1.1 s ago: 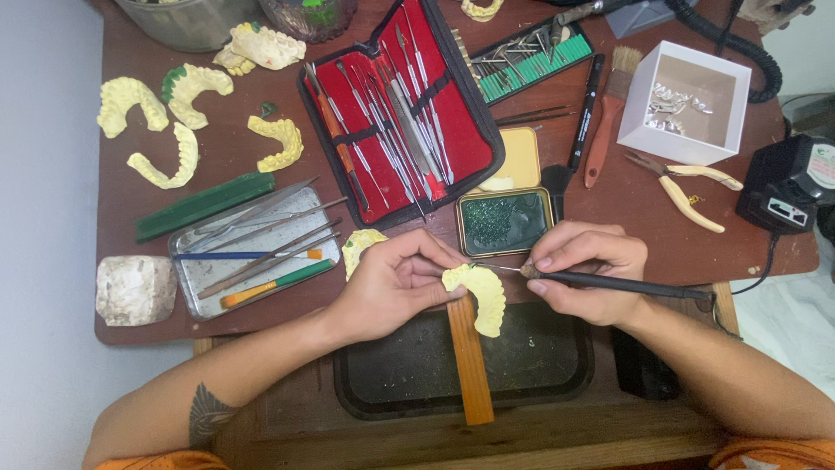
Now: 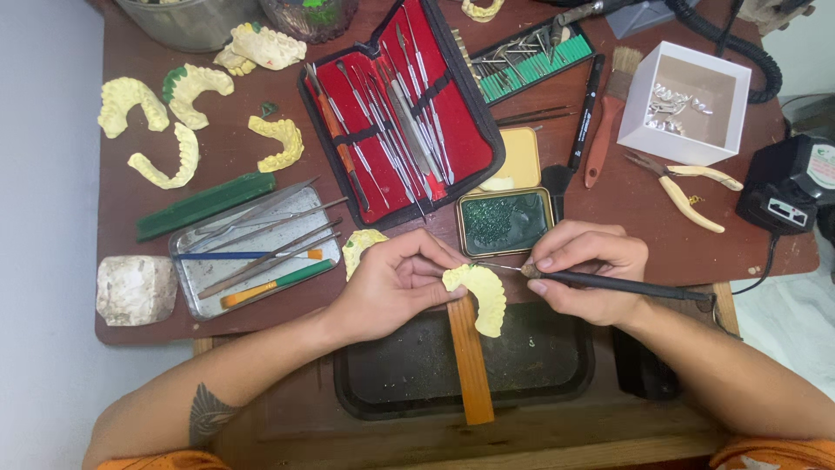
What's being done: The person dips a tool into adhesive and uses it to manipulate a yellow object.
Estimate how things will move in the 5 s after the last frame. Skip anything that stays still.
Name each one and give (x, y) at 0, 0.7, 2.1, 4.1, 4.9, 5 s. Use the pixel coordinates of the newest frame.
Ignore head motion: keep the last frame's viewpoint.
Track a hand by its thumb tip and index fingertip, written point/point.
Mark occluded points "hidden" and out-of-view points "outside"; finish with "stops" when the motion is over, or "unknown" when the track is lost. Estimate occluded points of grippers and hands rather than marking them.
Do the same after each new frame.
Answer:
black electric wax pen: (600, 281) (600, 281) (605, 241) stops
left hand: (462, 295)/(457, 269) (463, 295)/(458, 268) (458, 280)/(467, 247) (462, 288)/(469, 257) stops
right hand: (524, 281)/(537, 271) (523, 283)/(535, 271) (534, 230)/(545, 221) stops

